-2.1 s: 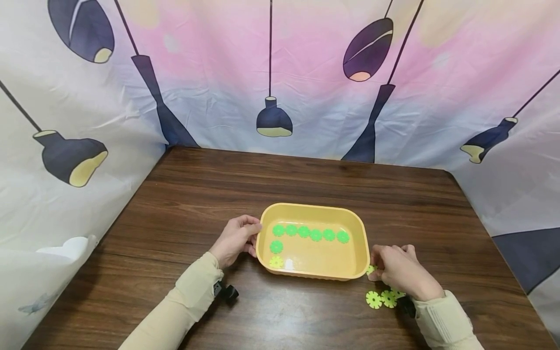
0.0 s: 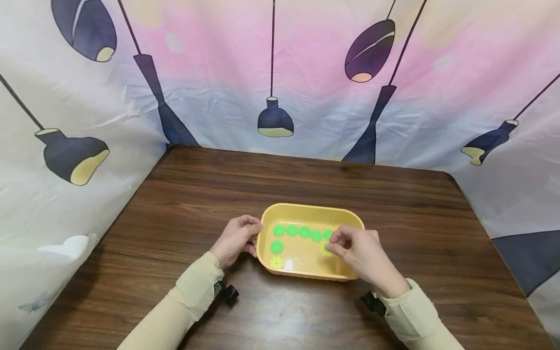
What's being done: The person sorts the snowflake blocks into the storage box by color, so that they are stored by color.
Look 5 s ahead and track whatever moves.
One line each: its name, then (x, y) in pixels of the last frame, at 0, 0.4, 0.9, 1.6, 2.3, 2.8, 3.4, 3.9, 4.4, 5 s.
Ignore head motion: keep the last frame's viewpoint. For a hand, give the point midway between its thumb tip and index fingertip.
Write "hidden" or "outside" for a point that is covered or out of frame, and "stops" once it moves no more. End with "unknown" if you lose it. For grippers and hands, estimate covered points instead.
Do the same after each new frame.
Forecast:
yellow snowflake block: (326, 250) (306, 252) (296, 258) (290, 263) stops
right hand: (322, 248) (302, 251) (289, 255) (285, 255) (295, 248) (326, 228) (379, 228) (383, 269) (385, 282) (391, 293)

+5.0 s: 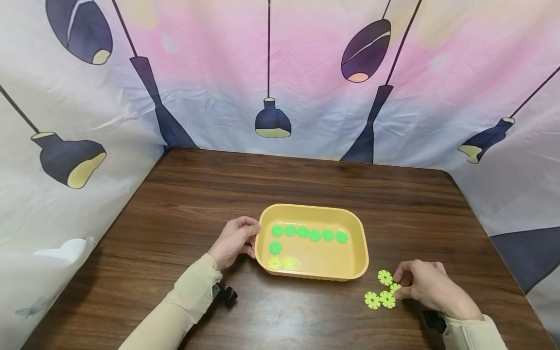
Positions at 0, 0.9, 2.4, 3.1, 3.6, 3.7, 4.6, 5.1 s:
yellow snowflake block: (396, 290) (396, 289) (371, 243) (327, 247) (308, 258) (308, 259) (305, 261) (305, 262)
right hand: (389, 292) (391, 292) (369, 244) (320, 250) (301, 258) stops

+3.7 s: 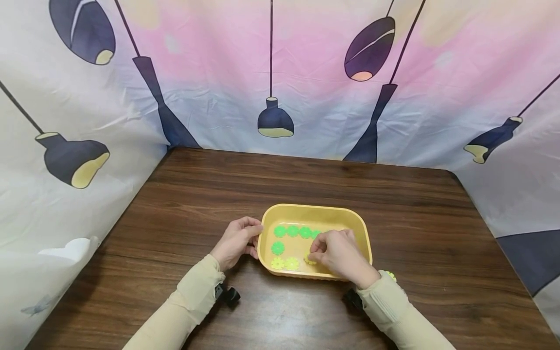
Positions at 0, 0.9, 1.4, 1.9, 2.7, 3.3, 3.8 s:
right hand: (304, 259) (304, 260) (303, 261) (312, 251) (381, 239) (377, 269) (379, 277)

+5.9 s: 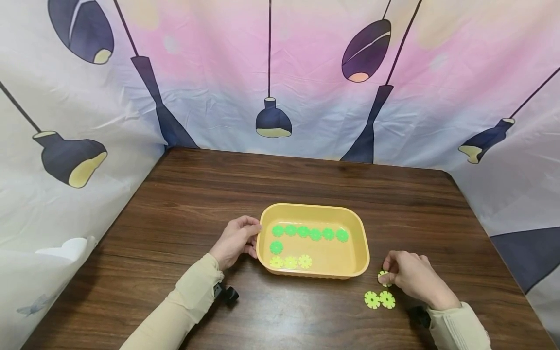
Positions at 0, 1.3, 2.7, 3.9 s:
yellow snowflake block: (384, 278) (370, 237) (321, 261) (319, 261)
right hand: (377, 279) (367, 239) (314, 260) (328, 243)

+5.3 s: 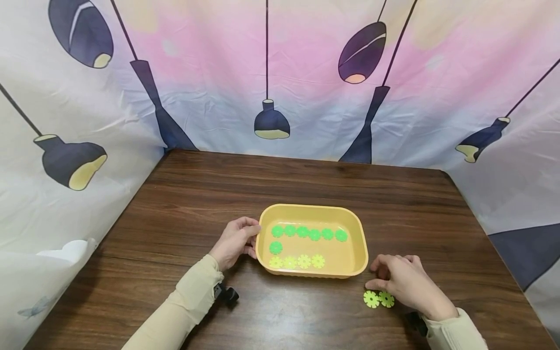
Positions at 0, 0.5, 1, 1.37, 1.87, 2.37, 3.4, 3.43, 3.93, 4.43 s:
yellow snowflake block: (371, 298) (371, 297) (371, 294) (370, 294) (370, 296) (372, 288) (355, 237) (351, 238) (333, 257) (333, 260)
right hand: (362, 280) (361, 293) (360, 295) (360, 294) (361, 294) (365, 285) (348, 239) (346, 241) (325, 259) (324, 259)

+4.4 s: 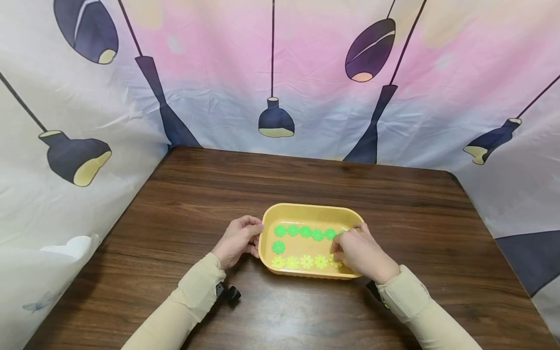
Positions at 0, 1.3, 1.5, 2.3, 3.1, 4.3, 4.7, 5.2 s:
yellow snowflake block: (391, 303) (391, 303) (391, 303) (391, 303) (391, 303) (388, 295) (389, 297) (388, 269)
right hand: (327, 260) (334, 248) (348, 241) (387, 266) (390, 280) (381, 300) (381, 297) (383, 270)

